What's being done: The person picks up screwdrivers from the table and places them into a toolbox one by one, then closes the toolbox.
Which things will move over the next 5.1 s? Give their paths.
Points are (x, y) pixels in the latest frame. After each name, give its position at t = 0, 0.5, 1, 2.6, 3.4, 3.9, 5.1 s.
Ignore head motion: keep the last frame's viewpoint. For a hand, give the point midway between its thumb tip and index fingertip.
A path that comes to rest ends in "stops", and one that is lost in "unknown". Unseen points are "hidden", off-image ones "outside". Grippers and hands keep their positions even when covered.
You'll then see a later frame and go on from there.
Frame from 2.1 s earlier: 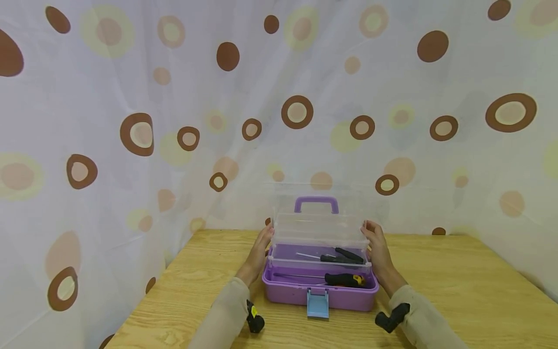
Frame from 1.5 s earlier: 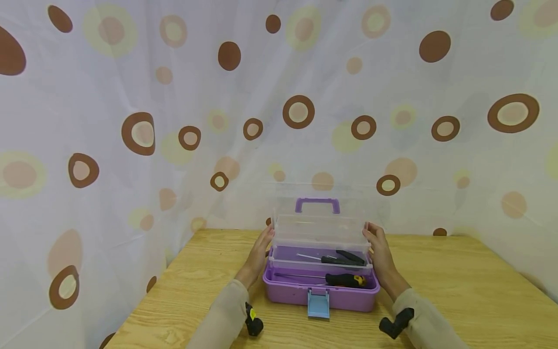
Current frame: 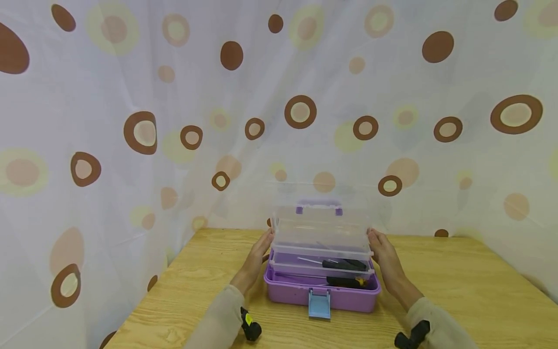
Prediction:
right hand: (372, 227) (373, 229) (374, 231) (373, 238) (373, 246) (373, 252) (373, 261)

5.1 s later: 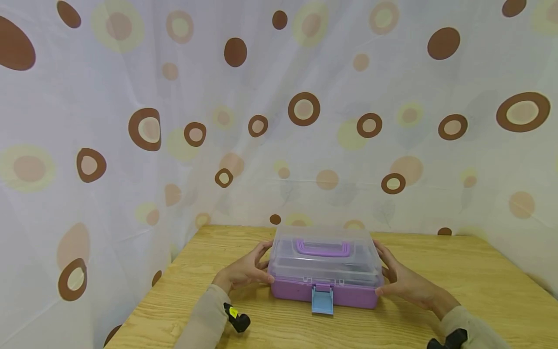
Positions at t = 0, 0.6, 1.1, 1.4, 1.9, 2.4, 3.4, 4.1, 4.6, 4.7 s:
left hand: (283, 256) (282, 257) (283, 257) (283, 256) (280, 233) (299, 238) (310, 252) (311, 265) stops
right hand: (376, 258) (376, 257) (376, 257) (376, 257) (384, 242) (382, 239) (352, 281) (342, 311) (333, 308) (333, 309)

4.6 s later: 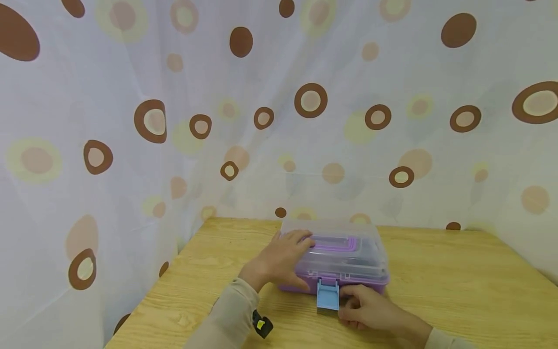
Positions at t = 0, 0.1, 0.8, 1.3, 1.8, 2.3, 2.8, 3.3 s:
right hand: (339, 302) (338, 303) (342, 303) (341, 300) (339, 289) stops

